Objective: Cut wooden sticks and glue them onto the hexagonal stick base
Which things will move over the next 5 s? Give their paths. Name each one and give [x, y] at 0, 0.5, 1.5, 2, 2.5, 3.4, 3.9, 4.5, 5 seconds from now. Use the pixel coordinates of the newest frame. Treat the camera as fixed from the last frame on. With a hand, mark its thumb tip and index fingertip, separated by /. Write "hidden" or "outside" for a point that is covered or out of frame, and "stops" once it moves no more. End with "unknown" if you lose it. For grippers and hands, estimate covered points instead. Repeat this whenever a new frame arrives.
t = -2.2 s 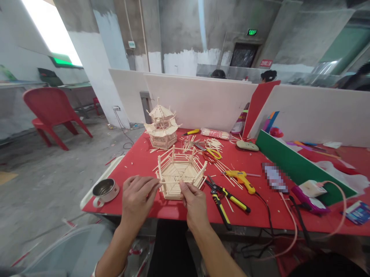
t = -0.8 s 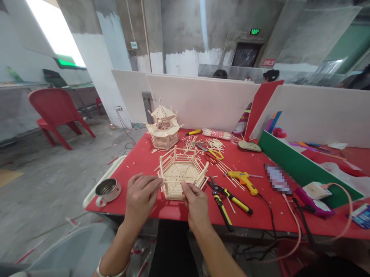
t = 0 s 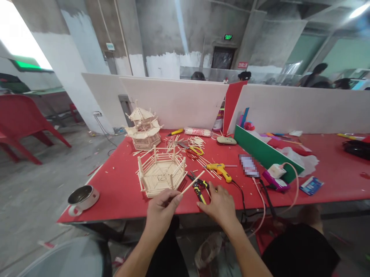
wooden stick: [190, 186] [198, 180] [202, 187] [204, 190] [201, 191] [184, 186] [167, 199] [155, 211] [155, 214]
black and yellow snips: [199, 188] [239, 200] [199, 215] [202, 217] [201, 218] [206, 189] [209, 191] stops
left hand: [181, 195]/[182, 198] [194, 190]/[192, 191] [190, 195]/[194, 202] [190, 197]/[190, 209] [188, 199]/[190, 211] [177, 197]/[179, 203] [164, 204]/[170, 201] [153, 195]/[157, 192] [157, 201]/[162, 194]
right hand: [202, 202]/[211, 183] [243, 218]/[217, 200] [201, 253]/[202, 201] [207, 253]/[203, 205] [208, 249]/[202, 205] [210, 198]/[212, 185] [175, 198]/[170, 194] [151, 199]/[149, 200] [153, 200]/[152, 202]

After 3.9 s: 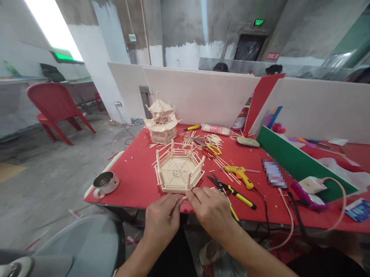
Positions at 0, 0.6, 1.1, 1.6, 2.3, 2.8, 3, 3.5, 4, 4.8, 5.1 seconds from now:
wooden stick: [184, 198] [173, 209] [172, 212] [175, 191] [174, 178] [175, 177] [175, 176] [176, 177] [181, 178] [181, 182] [178, 186]
short wooden stick piece: hidden [167, 213] [170, 220] [148, 205] [154, 187] [155, 186] [155, 184] [155, 185] [163, 188] [157, 193] [150, 196]
yellow hot glue gun: [239, 174] [239, 174] [239, 174] [239, 174] [239, 174] [239, 174] [239, 174] [239, 174] [237, 172] [239, 184] [228, 185]
left hand: [180, 202]/[187, 200] [171, 192]/[174, 188] [175, 199]/[179, 192] [167, 196]/[168, 197] [169, 177]/[171, 178] [171, 175]/[170, 185] [171, 174]/[170, 184] [173, 176]/[172, 183] [182, 177]/[180, 183] [177, 180]/[175, 188] [171, 184]/[170, 192]
right hand: [193, 198]/[188, 193] [169, 196]/[166, 196] [172, 197]/[169, 198] [181, 185]/[178, 191] [181, 177]/[179, 190] [181, 176]/[179, 188] [181, 176]/[179, 188] [181, 177]/[178, 186] [239, 176]/[253, 174] [238, 200]/[239, 191] [222, 195]/[231, 194]

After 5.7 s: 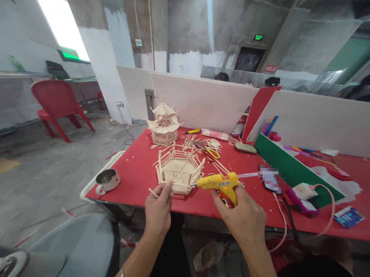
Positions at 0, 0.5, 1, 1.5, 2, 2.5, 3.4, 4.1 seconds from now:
wooden stick: [179, 185] [177, 179] [175, 179] [175, 179] [175, 179] [175, 178] [174, 176] [174, 176]
yellow hot glue gun: [222, 184] [215, 173] [189, 160] [180, 162] [179, 163] [179, 162] [166, 160] [163, 165]
left hand: [173, 182]/[172, 188] [171, 178]/[171, 189] [170, 177]/[172, 187] [170, 177]/[173, 186] [171, 177]/[173, 186] [171, 176]/[173, 186] [172, 176]/[173, 182] [172, 175]/[174, 180]
right hand: [217, 192]/[229, 190] [218, 181]/[226, 175] [208, 165]/[205, 156] [201, 163]/[198, 161] [201, 163]/[198, 161] [200, 162]/[197, 161] [184, 164]/[183, 153] [180, 167]/[180, 160]

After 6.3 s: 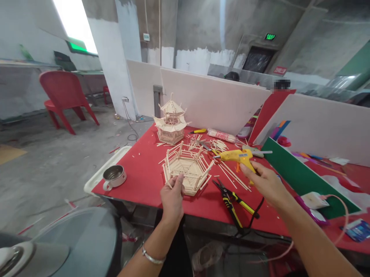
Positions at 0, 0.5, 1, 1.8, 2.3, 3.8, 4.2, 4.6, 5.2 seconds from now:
short wooden stick piece: [169, 185] [168, 184] [169, 185] [168, 182] [168, 183] [162, 186] [157, 179] stops
yellow hot glue gun: [239, 158] [238, 179] [242, 179] stops
left hand: [182, 174]/[181, 183] [183, 174]/[181, 182] [182, 174]/[182, 183] [184, 173]/[181, 185] [184, 174]/[181, 184] [178, 178]/[175, 183] [173, 175]/[171, 170] stops
right hand: [239, 165]/[239, 169] [242, 180]/[242, 185] [204, 192]/[199, 194] [186, 182]/[184, 172] [186, 182]/[184, 174] [192, 179]/[188, 174] stops

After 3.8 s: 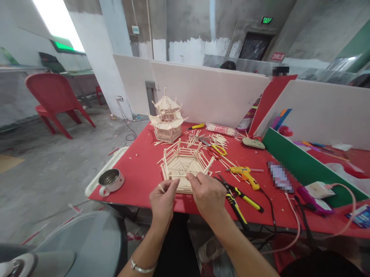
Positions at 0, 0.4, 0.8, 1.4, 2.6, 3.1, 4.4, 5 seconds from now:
short wooden stick piece: [161, 189] [156, 181] stops
left hand: [177, 179]/[175, 184] [172, 176]/[170, 170] stops
right hand: [192, 179]/[188, 174] [193, 178]/[189, 174] [193, 178]/[190, 174] [193, 178]/[190, 174] [187, 174]/[184, 179] stops

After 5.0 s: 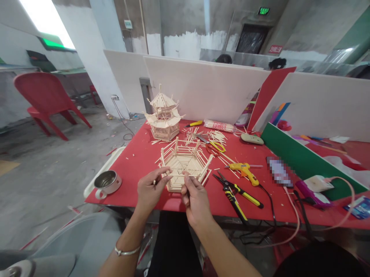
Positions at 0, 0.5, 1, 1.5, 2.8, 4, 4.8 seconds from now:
short wooden stick piece: [154, 183] [154, 183] [154, 183] [155, 183] [158, 184] [187, 216] [204, 198]
left hand: [169, 175]/[168, 168] [169, 175]/[168, 169] [169, 175]/[168, 169] [169, 175]/[168, 169] [170, 178]/[169, 170] [170, 177]/[166, 164] [192, 205]/[189, 206]
right hand: [185, 174]/[183, 180] [185, 174]/[183, 180] [186, 175]/[184, 183] [185, 174]/[184, 182] [162, 189]/[158, 185] [198, 219]/[196, 218] [218, 194]/[213, 197]

